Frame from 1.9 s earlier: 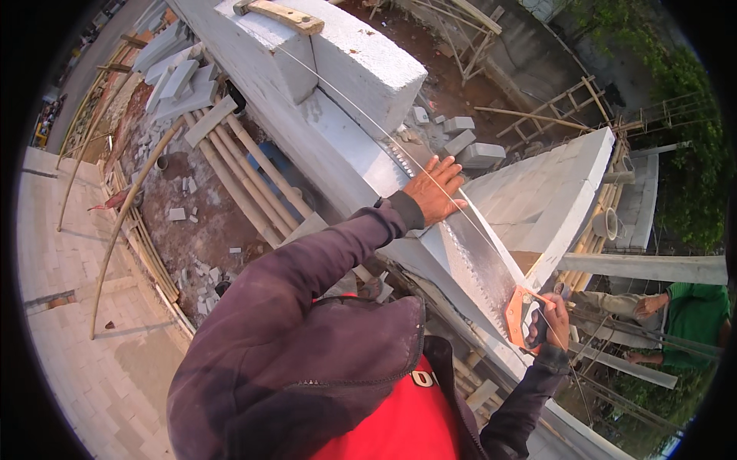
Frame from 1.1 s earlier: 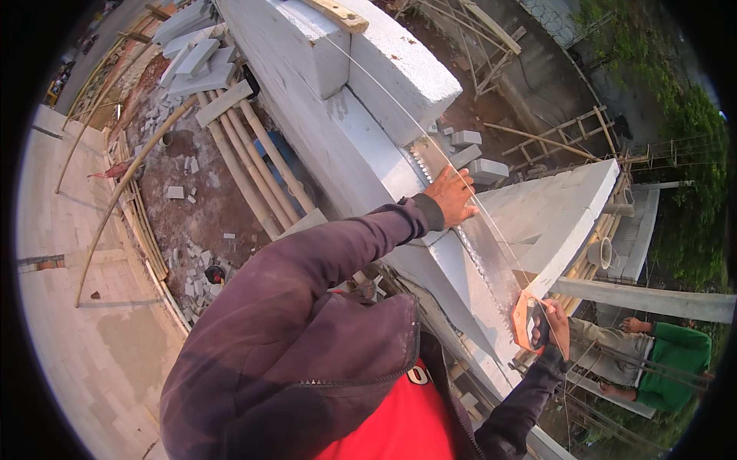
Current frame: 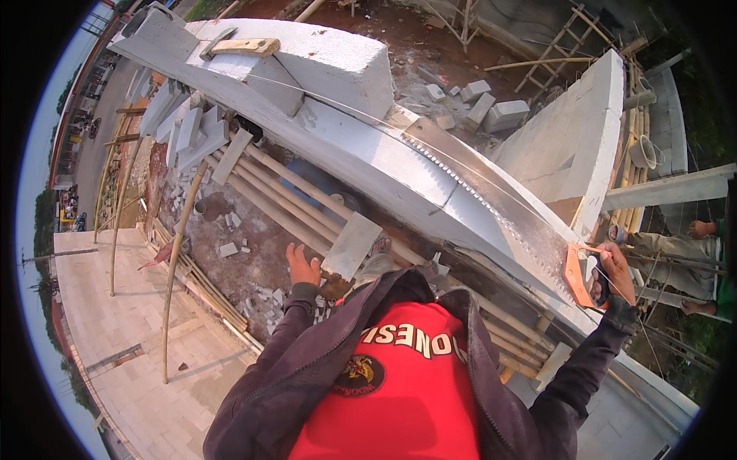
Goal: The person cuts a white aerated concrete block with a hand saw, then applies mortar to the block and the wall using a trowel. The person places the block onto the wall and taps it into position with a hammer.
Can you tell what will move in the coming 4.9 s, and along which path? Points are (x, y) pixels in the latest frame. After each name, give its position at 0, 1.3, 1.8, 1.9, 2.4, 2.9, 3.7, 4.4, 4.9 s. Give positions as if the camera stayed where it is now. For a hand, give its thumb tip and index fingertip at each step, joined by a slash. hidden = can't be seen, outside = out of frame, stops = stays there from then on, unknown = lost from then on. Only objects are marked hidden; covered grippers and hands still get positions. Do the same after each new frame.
hand saw with orange handle: (512, 213) (470, 230) (466, 237) (482, 240) (527, 376) (538, 413) (622, 344) (638, 319) (624, 299)
left hand: (313, 260)/(301, 245) (436, 211)/(431, 169) (416, 172)/(410, 141) (409, 165)/(403, 135) (404, 132)/(394, 106) (406, 128)/(391, 103) (403, 129)/(392, 104) (402, 132)/(392, 106) (393, 128)/(384, 102)
right hand: (605, 250)/(599, 254) (543, 302)/(538, 299) (531, 301)/(530, 296) (540, 312)/(537, 307) outside outside (619, 372)/(620, 376) (640, 329)/(639, 335) (628, 312)/(629, 317)

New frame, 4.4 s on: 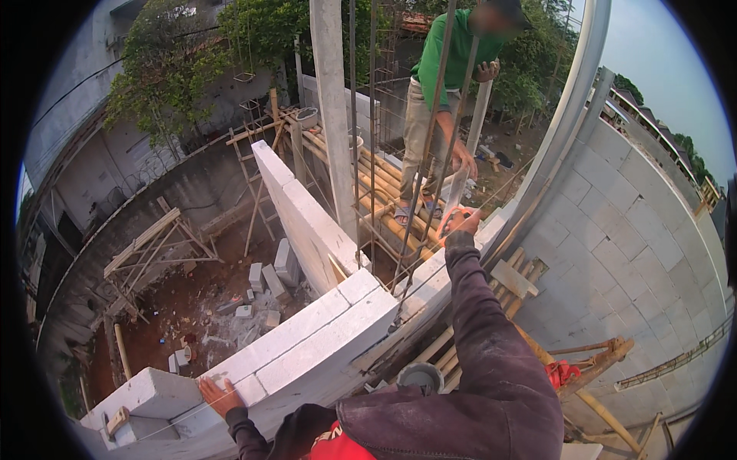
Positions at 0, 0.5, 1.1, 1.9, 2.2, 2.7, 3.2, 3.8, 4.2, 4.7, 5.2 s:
hand saw with orange handle: (455, 205) (437, 220) (449, 217) (443, 205) stops
right hand: (457, 209)/(464, 208) (442, 220)/(449, 218) (442, 217)/(452, 217) (429, 298)/(430, 293) (427, 318)/(427, 313) (355, 308)/(354, 305) stops

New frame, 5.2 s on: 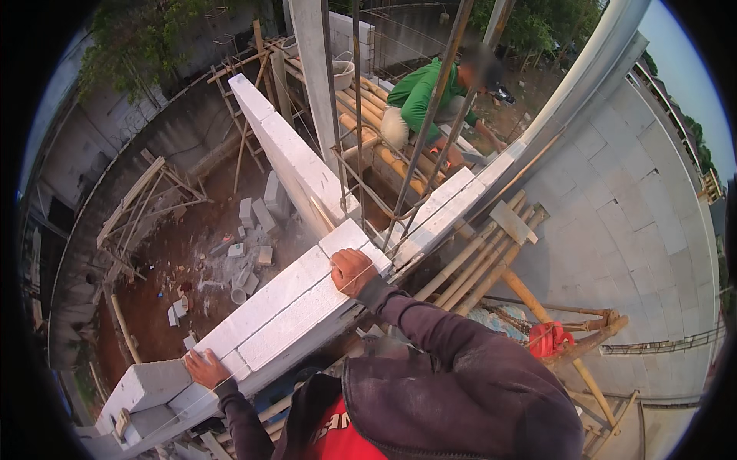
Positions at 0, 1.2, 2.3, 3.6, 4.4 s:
left hand: (206, 351)/(189, 350) (209, 361)/(191, 353) (216, 363)/(196, 356) (208, 359)/(191, 351) (207, 360)/(191, 351)
right hand: (338, 269)/(338, 264) (335, 269)/(329, 246) (346, 272)/(336, 248) (330, 267)/(327, 246) (330, 268)/(327, 247)

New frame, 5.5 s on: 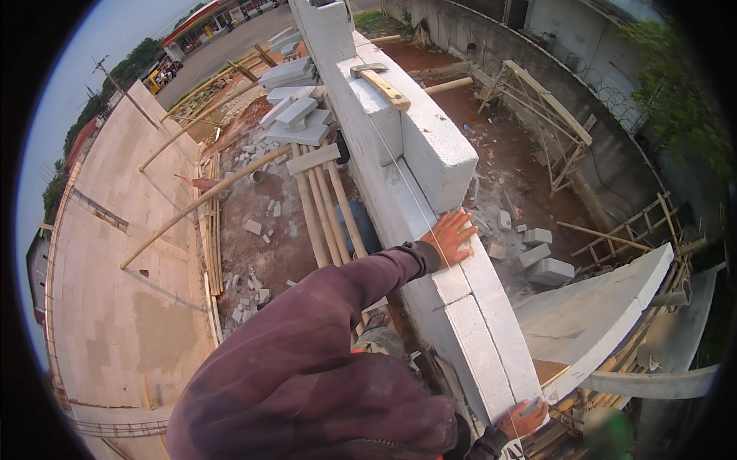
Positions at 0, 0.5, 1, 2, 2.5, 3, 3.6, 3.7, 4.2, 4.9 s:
left hand: (469, 252)/(475, 226) (464, 252)/(472, 227) (465, 251)/(471, 227) (449, 222)/(454, 200) (448, 218)/(451, 199) stops

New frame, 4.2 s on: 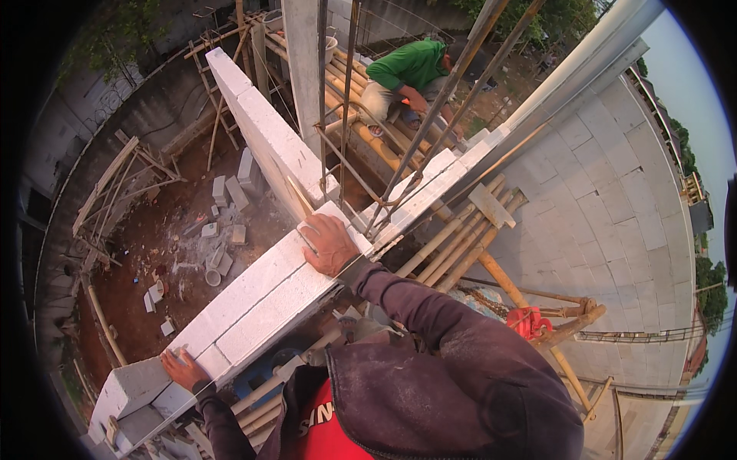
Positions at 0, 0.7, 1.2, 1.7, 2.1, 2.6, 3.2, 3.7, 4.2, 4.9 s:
hammer with wooden handle: (111, 431) (111, 431) (111, 431) (111, 431) (111, 431) (111, 431) (111, 431) (107, 412) (90, 410) hidden
left hand: (179, 351)/(166, 349) (179, 351)/(165, 350) (179, 351)/(165, 350) (180, 351)/(166, 349) (185, 352)/(169, 351) (252, 390)/(236, 391) (304, 433)/(308, 434) (347, 448)/(354, 446) (298, 445)/(302, 445) (247, 446)/(255, 447)

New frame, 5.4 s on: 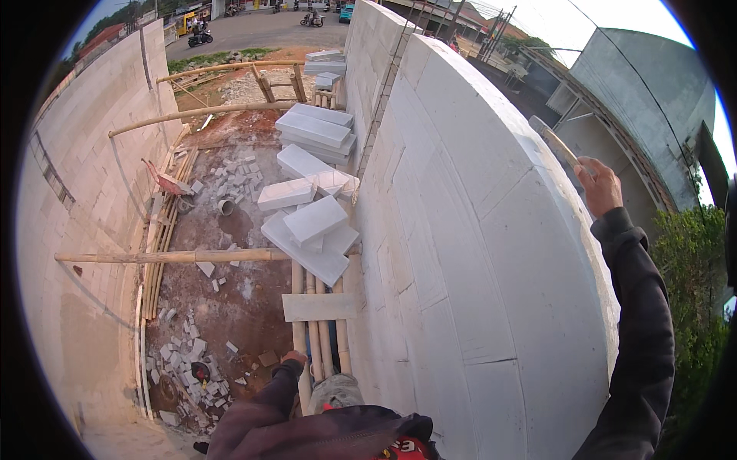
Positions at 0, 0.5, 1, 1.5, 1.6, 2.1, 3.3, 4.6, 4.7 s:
hammer with wooden handle: (561, 149) (542, 160) (542, 160) (542, 160) (542, 160) hidden hidden hidden hidden
green and black tape measure: (619, 433) (619, 433) (620, 438) (601, 226) (586, 225) hidden hidden hidden hidden
left hand: (306, 361)/(302, 361) (307, 380)/(300, 378) (344, 335)/(337, 331) (341, 369)/(339, 366) (335, 370)/(332, 367) (373, 389)/(370, 386) outside outside outside
right hand: (578, 178)/(581, 169) (603, 315)/(621, 277) (591, 450)/(631, 411) (571, 247)/(599, 214) (559, 242)/(585, 210) (636, 448)/(639, 446) outside outside outside

